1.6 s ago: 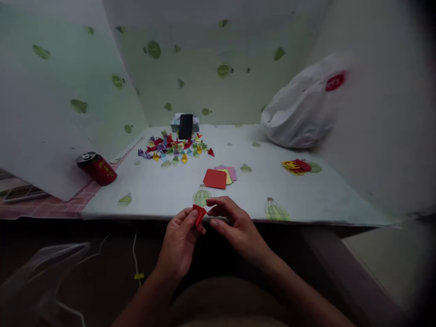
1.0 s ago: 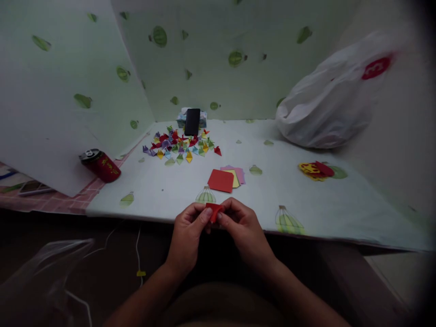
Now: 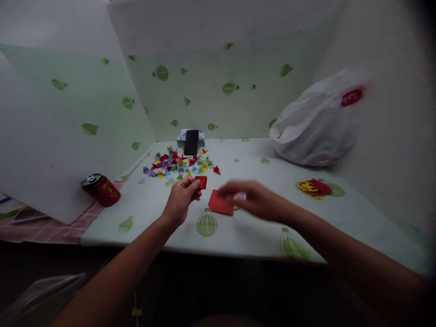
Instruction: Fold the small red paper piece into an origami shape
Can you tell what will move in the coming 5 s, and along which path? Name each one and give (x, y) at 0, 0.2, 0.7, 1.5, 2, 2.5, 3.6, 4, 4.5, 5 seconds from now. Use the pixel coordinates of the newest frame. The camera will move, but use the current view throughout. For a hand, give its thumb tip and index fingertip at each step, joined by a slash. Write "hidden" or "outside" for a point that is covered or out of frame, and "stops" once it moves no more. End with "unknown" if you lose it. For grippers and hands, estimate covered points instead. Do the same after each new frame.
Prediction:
small folded red paper: (201, 183) (213, 181) (226, 179) (226, 178) (226, 179) (226, 181) (227, 183) stops
left hand: (203, 181)/(200, 184) (214, 179)/(210, 182) (227, 176)/(225, 175) (226, 180)/(224, 182) (222, 179)/(220, 178) (223, 180)/(221, 183) (225, 182)/(223, 177) (225, 183)/(224, 187) (227, 184)/(224, 185) (222, 181)/(219, 184)
right hand: (225, 201)/(220, 197) (227, 177)/(225, 170) (230, 179)/(229, 176) (227, 181)/(229, 183) (229, 181)/(230, 184) (229, 181)/(231, 184) (232, 182)/(234, 185) (228, 183)/(231, 187) (227, 184)/(230, 188) (226, 185)/(229, 190)

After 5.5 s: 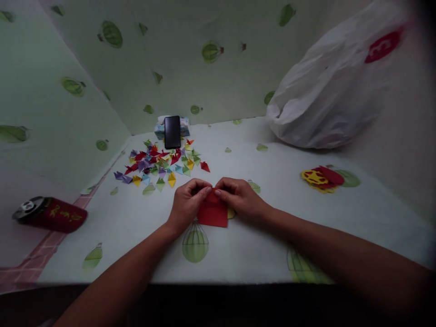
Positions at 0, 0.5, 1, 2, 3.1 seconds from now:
left hand: (211, 189)/(211, 190) (211, 188)/(209, 195) (219, 194)/(215, 201) (212, 187)/(209, 196) (217, 191)/(210, 201)
right hand: (216, 193)/(219, 199) (218, 194)/(222, 200) (216, 188)/(227, 198) (216, 189)/(223, 195) (220, 187)/(227, 195)

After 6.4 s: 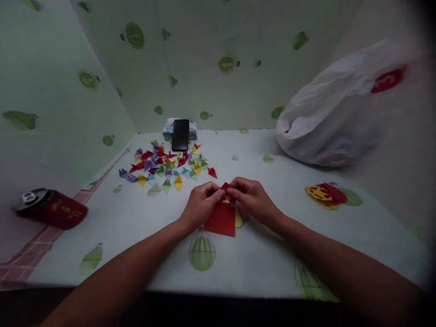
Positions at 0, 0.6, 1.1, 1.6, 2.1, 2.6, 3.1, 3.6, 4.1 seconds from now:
small folded red paper: (227, 190) (226, 188) (225, 189) (227, 194) stops
left hand: (227, 190)/(225, 196) (225, 188)/(220, 197) (226, 190)/(220, 189) (229, 194)/(223, 196) stops
right hand: (225, 189)/(230, 196) (224, 190)/(229, 201) (228, 189)/(231, 186) (231, 192)/(231, 192) (229, 195)/(230, 194) (229, 196)/(230, 195) (233, 196)/(231, 196) (233, 195)/(231, 195) (231, 195)/(231, 193)

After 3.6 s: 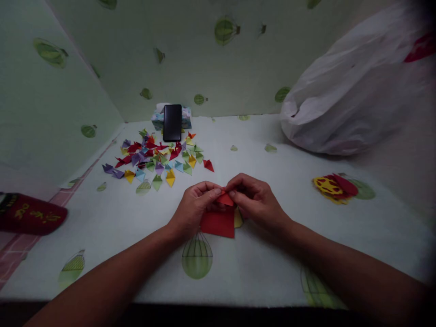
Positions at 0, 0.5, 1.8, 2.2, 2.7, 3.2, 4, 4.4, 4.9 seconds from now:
right hand: (230, 194)/(228, 194) (228, 194)/(228, 191) (228, 193)/(227, 193) (228, 192)/(228, 187) (230, 191)/(229, 189) (230, 190)/(230, 188) (226, 189)/(226, 185) (228, 189)/(229, 187) (226, 197)/(226, 187)

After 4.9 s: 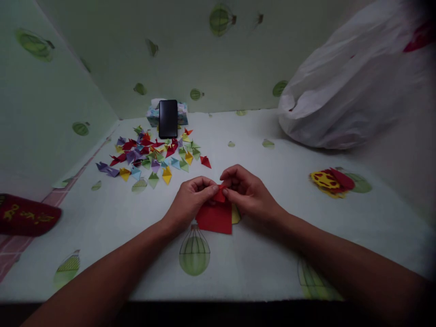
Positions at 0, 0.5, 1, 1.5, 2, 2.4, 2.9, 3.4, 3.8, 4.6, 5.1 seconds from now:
small folded red paper: (219, 194) (218, 196) (222, 191) (221, 193) (221, 193) (220, 193) (219, 192) (224, 186) stops
left hand: (221, 185)/(217, 191) (223, 186)/(219, 193) (221, 186)/(218, 189) (221, 186)/(220, 188) (222, 185)/(218, 191) (222, 185)/(217, 190) (220, 184)/(215, 189) (223, 191)/(223, 188) (225, 191)/(226, 191) (220, 187)/(219, 189) (222, 188)/(221, 189)
right hand: (223, 193)/(222, 182) (222, 193)/(221, 184) (225, 187)/(226, 185) (222, 187)/(225, 187) (223, 187)/(225, 190) (221, 186)/(226, 191) (219, 187)/(224, 189) (224, 179)/(231, 184) stops

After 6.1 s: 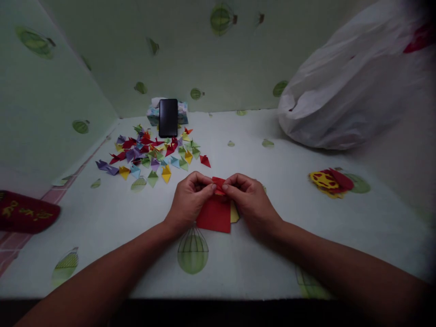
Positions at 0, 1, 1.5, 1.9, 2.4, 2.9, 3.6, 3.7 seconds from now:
right hand: (219, 186)/(225, 190) (219, 188)/(224, 192) (219, 183)/(222, 190) (218, 187)/(221, 186) (219, 187)/(224, 183) (220, 188)/(226, 183) (225, 187)/(232, 182) (225, 186)/(233, 182)

